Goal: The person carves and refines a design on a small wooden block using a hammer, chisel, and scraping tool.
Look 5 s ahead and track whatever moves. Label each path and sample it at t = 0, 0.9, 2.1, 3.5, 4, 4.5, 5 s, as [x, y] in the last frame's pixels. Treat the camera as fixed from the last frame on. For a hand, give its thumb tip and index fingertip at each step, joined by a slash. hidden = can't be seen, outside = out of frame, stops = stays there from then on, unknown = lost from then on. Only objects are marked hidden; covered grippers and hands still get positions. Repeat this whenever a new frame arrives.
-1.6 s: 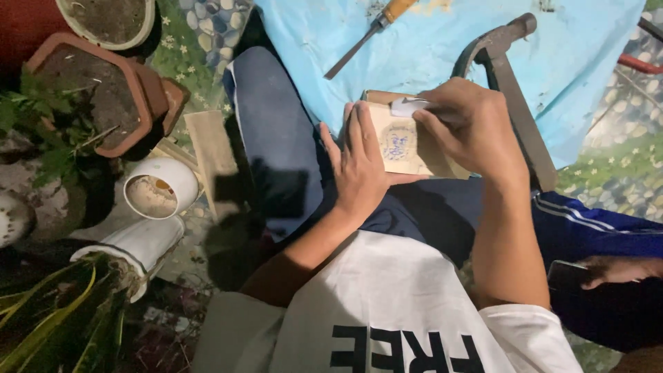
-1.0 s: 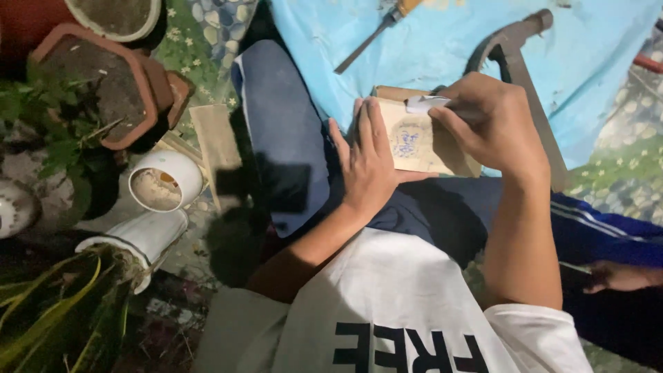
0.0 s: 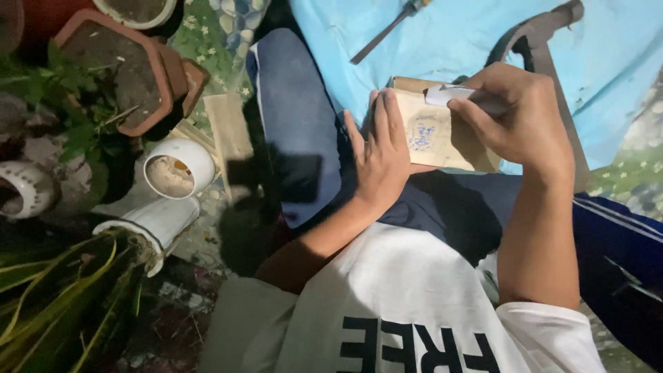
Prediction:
folded piece of sandpaper: [449, 95] [440, 93] [432, 89] [428, 94] [431, 93] [452, 94] [429, 94]
left hand: [432, 140]/[390, 95] [433, 139]/[390, 95] [433, 156]/[385, 96] [435, 164]/[393, 92] [438, 162]/[394, 91] stops
right hand: [452, 97]/[460, 92] [446, 97]/[452, 88] [438, 98]/[441, 89] [435, 98]/[441, 92] [435, 100]/[440, 89] [454, 99]/[460, 87] [437, 97]/[443, 87]

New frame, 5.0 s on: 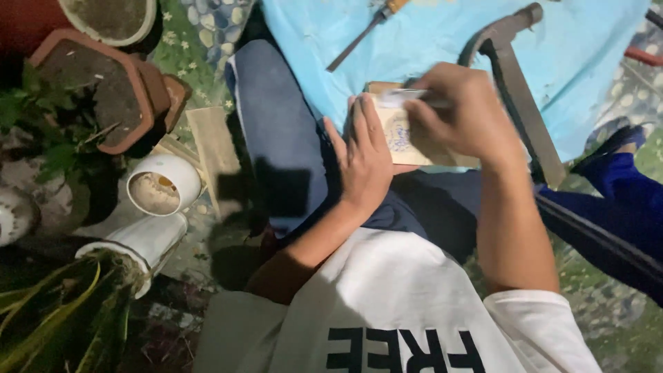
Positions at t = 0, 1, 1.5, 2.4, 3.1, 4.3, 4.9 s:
folded piece of sandpaper: [402, 97] [416, 95] [414, 92] [502, 123] [456, 181] [437, 183] [469, 171]
left hand: [418, 159]/[366, 99] [392, 137]/[366, 99] [421, 163]/[367, 99] [423, 156]/[367, 100] [415, 157]/[383, 90] [409, 161]/[384, 89] [409, 160]/[387, 88]
right hand: [410, 100]/[415, 90] [421, 99]/[428, 90] [417, 100]/[426, 91] [499, 123]/[499, 122] [467, 192]/[457, 167] [434, 189]/[449, 167] [461, 178]/[479, 157]

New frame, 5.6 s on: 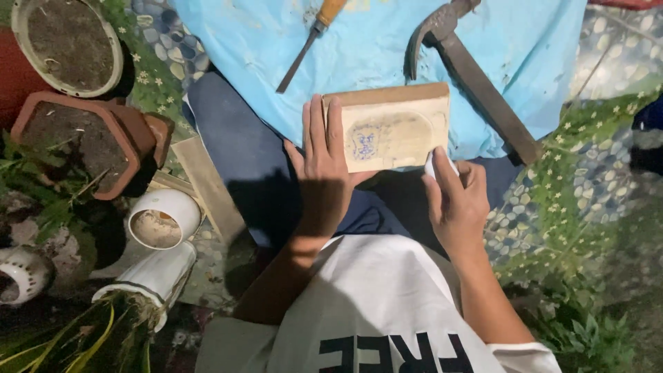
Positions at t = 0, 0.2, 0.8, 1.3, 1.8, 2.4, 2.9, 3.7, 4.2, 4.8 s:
folded piece of sandpaper: [435, 165] [436, 150] [442, 162] [439, 143] [441, 159] [437, 140] [444, 158] [448, 156] [443, 137] [439, 165]
left hand: [377, 165]/[332, 102] [389, 164]/[337, 101] [413, 155]/[385, 82] [410, 159]/[384, 82] [407, 157]/[387, 84] stops
right hand: [431, 175]/[441, 152] [430, 166]/[442, 140] [437, 172]/[445, 146] [435, 160]/[445, 134] [435, 172]/[444, 142] [432, 159]/[442, 129] [438, 170]/[447, 139] [440, 163]/[451, 133] [436, 152]/[450, 123] [423, 177]/[443, 146]

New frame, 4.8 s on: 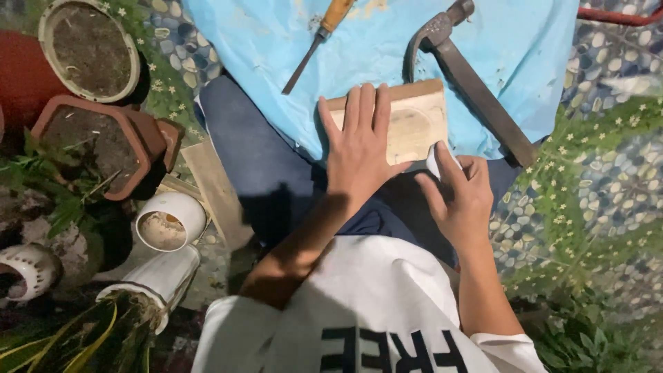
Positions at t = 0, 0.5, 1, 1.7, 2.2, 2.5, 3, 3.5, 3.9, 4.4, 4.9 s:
small wooden block with blue design: [386, 124] [387, 128] [387, 147] [386, 144] [386, 146] [385, 146] [381, 147] [378, 147] [381, 146] [376, 148] [373, 161]
folded piece of sandpaper: [438, 162] [467, 141] [447, 136] [423, 122] [416, 130] [410, 127] [399, 125] [383, 125] [393, 124] [373, 130] [405, 133]
left hand: [410, 158]/[386, 88] [408, 164]/[384, 94] [402, 175]/[385, 110] [396, 178]/[383, 112] [384, 179]/[347, 111] [382, 178]/[347, 112] [379, 177]/[344, 111] [379, 176]/[343, 110] [382, 177]/[343, 113] [381, 176]/[343, 113] [371, 191]/[318, 137]
right hand: [423, 174]/[442, 143] [460, 137]/[456, 126] [437, 131]/[447, 130] [415, 121]/[427, 118] [415, 130]/[415, 121] [414, 126]/[410, 117] [406, 128]/[396, 118] [400, 127]/[387, 122] [404, 127]/[394, 121] [386, 132]/[379, 122] [409, 139]/[408, 131]

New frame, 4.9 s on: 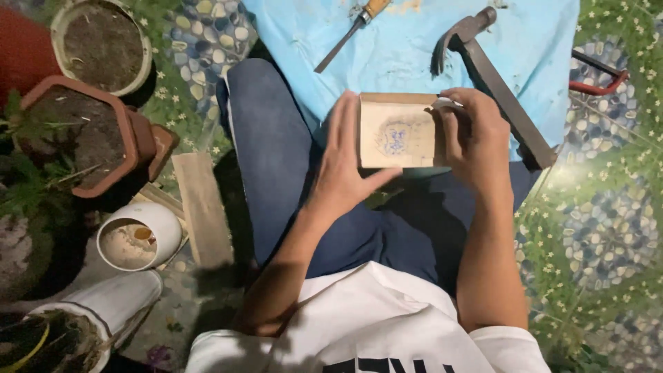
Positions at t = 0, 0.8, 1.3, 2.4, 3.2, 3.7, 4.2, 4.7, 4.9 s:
small wooden block with blue design: [410, 131] [401, 163] [411, 160] [408, 168] [410, 175] [415, 168] [421, 156] [420, 144] [422, 139]
folded piece of sandpaper: [445, 104] [459, 156] [471, 164] [456, 166] [453, 175] [456, 175] [459, 180] [490, 183] [481, 157]
left hand: [402, 169]/[356, 99] [417, 168]/[396, 169] [415, 172]/[409, 173] [422, 172]/[412, 178] [431, 185]/[415, 187] [435, 171]/[413, 182] [439, 152]/[421, 181] [439, 147]/[419, 164] [443, 134]/[417, 150]
right hand: [449, 111]/[449, 101] [463, 155]/[466, 150] [466, 162]/[471, 159] [451, 159]/[464, 166] [455, 165]/[462, 176] [457, 166]/[466, 178] [458, 170]/[466, 180] [481, 176]/[489, 178] [472, 154]/[484, 155]

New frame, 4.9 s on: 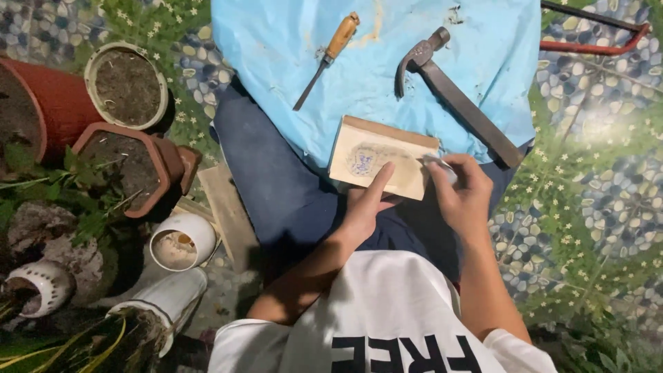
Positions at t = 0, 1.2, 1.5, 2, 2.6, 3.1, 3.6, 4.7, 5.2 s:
small wooden block with blue design: [383, 159] [364, 126] [367, 131] [367, 131] [366, 131] [369, 135] [372, 132] [383, 138] [383, 138]
folded piece of sandpaper: [439, 167] [385, 108] [356, 109] [351, 113] [350, 114] [347, 115] [456, 152] [478, 213] [412, 189]
left hand: [393, 159]/[386, 164] [353, 169]/[320, 152] [387, 172]/[320, 120] [381, 156]/[327, 121] [366, 147]/[327, 124] [379, 160]/[327, 126] [383, 173]/[323, 123] [283, 187]/[271, 172] [354, 178]/[341, 120]
right hand: [431, 165]/[442, 164] [381, 112]/[384, 107] [359, 111]/[361, 106] [353, 116]/[352, 111] [354, 118]/[354, 110] [348, 117]/[352, 111] [451, 158]/[455, 154] [477, 215]/[481, 213] [424, 196]/[414, 187]

